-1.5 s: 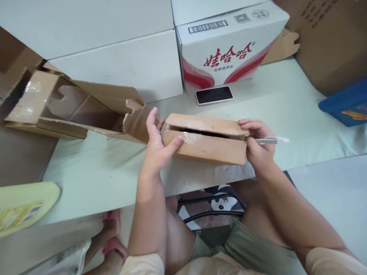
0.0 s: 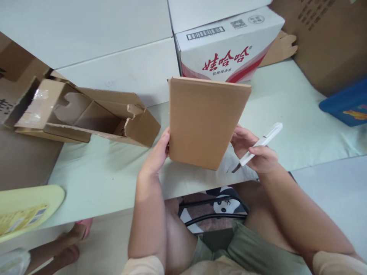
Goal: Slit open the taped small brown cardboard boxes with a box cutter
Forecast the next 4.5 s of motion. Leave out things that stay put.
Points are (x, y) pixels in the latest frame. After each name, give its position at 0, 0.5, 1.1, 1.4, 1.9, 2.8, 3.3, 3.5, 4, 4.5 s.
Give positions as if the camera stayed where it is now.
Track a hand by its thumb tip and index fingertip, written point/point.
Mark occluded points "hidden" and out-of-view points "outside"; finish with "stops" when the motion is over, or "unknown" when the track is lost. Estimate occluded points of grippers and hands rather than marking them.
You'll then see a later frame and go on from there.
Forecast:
small brown cardboard box: (205, 122) (204, 126) (209, 131) (207, 131) (202, 132) (210, 144) (213, 144) (214, 144) (214, 144) (218, 141)
white box cutter: (259, 145) (263, 144) (263, 142) (257, 146) (252, 148) (278, 143) (254, 154) (257, 158) (259, 158) (280, 150)
left hand: (169, 130)/(178, 126) (179, 133)/(191, 144) (193, 152)/(188, 164) (183, 137)/(180, 127) (197, 151)/(192, 128) (202, 157)/(196, 144) (208, 159)/(202, 134) (207, 159)/(202, 135) (206, 159)/(202, 134) (211, 152)/(205, 132)
right hand: (251, 150)/(235, 131) (252, 148)/(235, 133) (252, 140)/(236, 134) (246, 143)/(230, 140) (243, 144)/(227, 146) (280, 126)/(259, 136) (233, 143)/(230, 145) (233, 147)/(231, 149) (228, 146)/(235, 148) (239, 132)/(239, 137)

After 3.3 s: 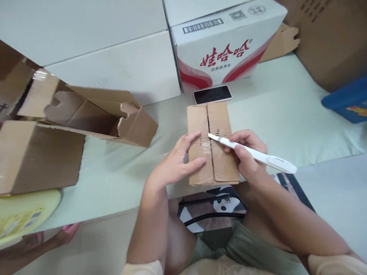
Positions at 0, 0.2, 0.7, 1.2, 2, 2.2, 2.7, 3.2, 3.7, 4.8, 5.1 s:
white box cutter: (255, 154) (258, 159) (261, 159) (283, 151) (273, 159) (270, 162) (280, 167) (276, 168) (273, 169) (274, 171) (280, 175)
left hand: (207, 159)/(200, 133) (206, 160)/(200, 134) (205, 159)/(200, 134) (209, 153)/(204, 132) (213, 148)/(206, 129) stops
right hand: (233, 144)/(229, 145) (233, 147)/(230, 149) (228, 146)/(235, 148) (239, 131)/(239, 136) (232, 141)/(228, 142) (233, 145)/(229, 147) (238, 149)/(236, 154) (235, 147)/(233, 151) (235, 148)/(233, 153) (236, 149)/(234, 156) (239, 151)/(236, 158)

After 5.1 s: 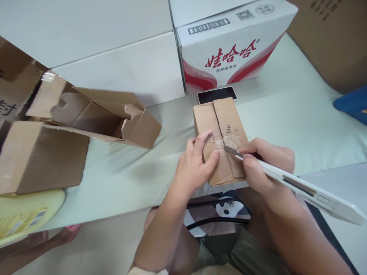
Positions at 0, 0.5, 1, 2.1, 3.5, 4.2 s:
white box cutter: (292, 183) (294, 181) (297, 180) (298, 175) (296, 171) (293, 170)

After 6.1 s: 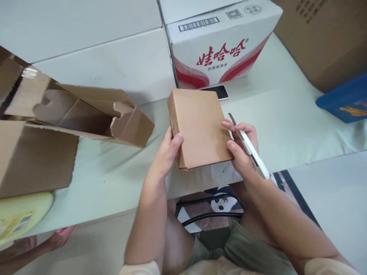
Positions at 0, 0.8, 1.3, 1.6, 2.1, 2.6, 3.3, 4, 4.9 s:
small brown cardboard box: (200, 128) (193, 125) (206, 126) (203, 124) (197, 126) stops
white box cutter: (250, 149) (249, 147) (264, 147) (258, 152) (244, 155) stops
left hand: (179, 132)/(181, 124) (162, 132)/(166, 123) (180, 143)/(184, 132) (180, 140)/(178, 122) (187, 140)/(180, 122) stops
right hand: (226, 142)/(232, 131) (226, 138)/(231, 126) (237, 137)/(244, 128) (231, 140)/(237, 133) (218, 144)/(220, 138) stops

